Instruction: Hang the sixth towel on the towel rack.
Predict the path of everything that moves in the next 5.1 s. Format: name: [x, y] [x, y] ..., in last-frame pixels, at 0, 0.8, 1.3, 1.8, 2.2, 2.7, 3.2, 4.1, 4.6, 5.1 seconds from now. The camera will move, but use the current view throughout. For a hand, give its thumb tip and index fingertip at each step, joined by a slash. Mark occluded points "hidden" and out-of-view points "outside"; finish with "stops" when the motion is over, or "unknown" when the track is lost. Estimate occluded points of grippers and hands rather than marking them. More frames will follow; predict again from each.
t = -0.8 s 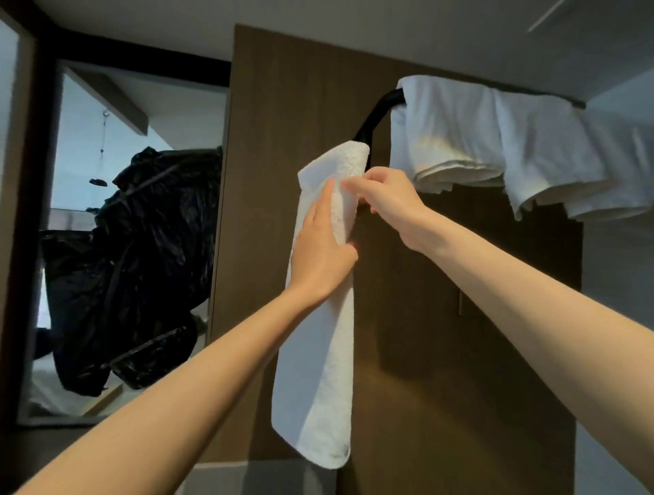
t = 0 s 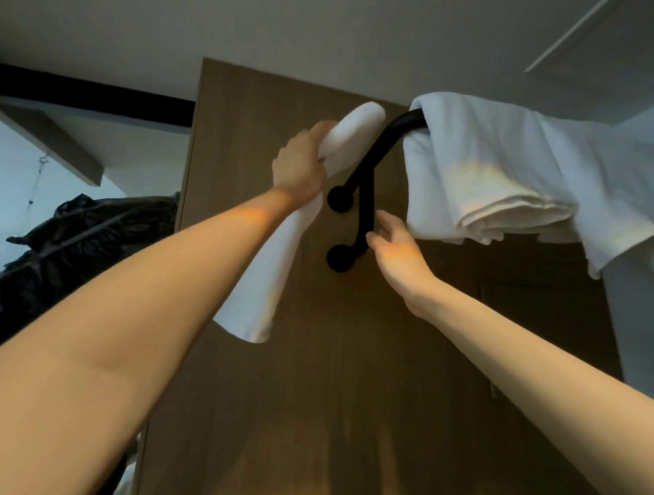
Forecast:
small white folded towel: [291, 227] [324, 209] [321, 219] [335, 206] [345, 203] [346, 204] [353, 204] [352, 208] [365, 215] [365, 215]
left hand: [317, 155]/[336, 122] [361, 158]/[373, 148] [363, 173]/[373, 145] [339, 203]/[346, 160] [358, 226]/[347, 174] [354, 187]/[345, 170] [362, 192]/[357, 185] [368, 226]/[351, 199] [354, 246]/[340, 215] [360, 343]/[346, 289]
right hand: [370, 231]/[377, 203] [382, 191]/[417, 172] [382, 185]/[386, 181] [380, 224]/[383, 223] [377, 242]/[382, 243] [393, 231]/[382, 230] [379, 211]/[368, 215] [379, 236]/[371, 234] [397, 288]/[401, 254] [416, 393]/[403, 337]

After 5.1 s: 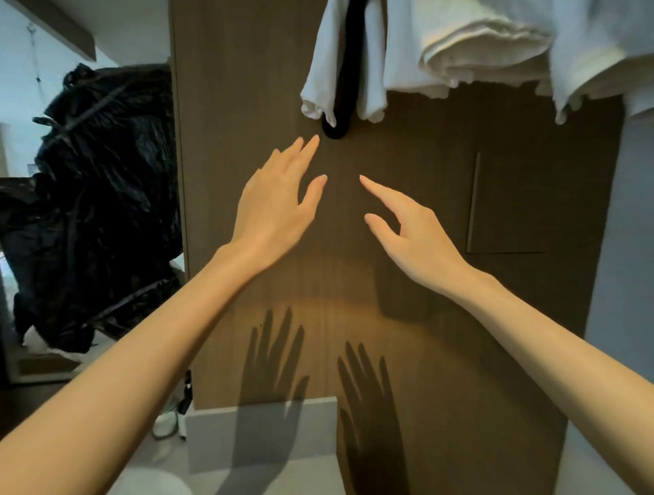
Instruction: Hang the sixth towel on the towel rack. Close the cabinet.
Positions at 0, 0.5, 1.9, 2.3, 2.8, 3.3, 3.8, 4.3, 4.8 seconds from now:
left hand: [322, 176]/[313, 134] [295, 318]/[296, 261] outside outside outside outside outside outside outside
right hand: [364, 213]/[361, 174] [372, 361]/[361, 306] outside outside outside outside outside outside outside

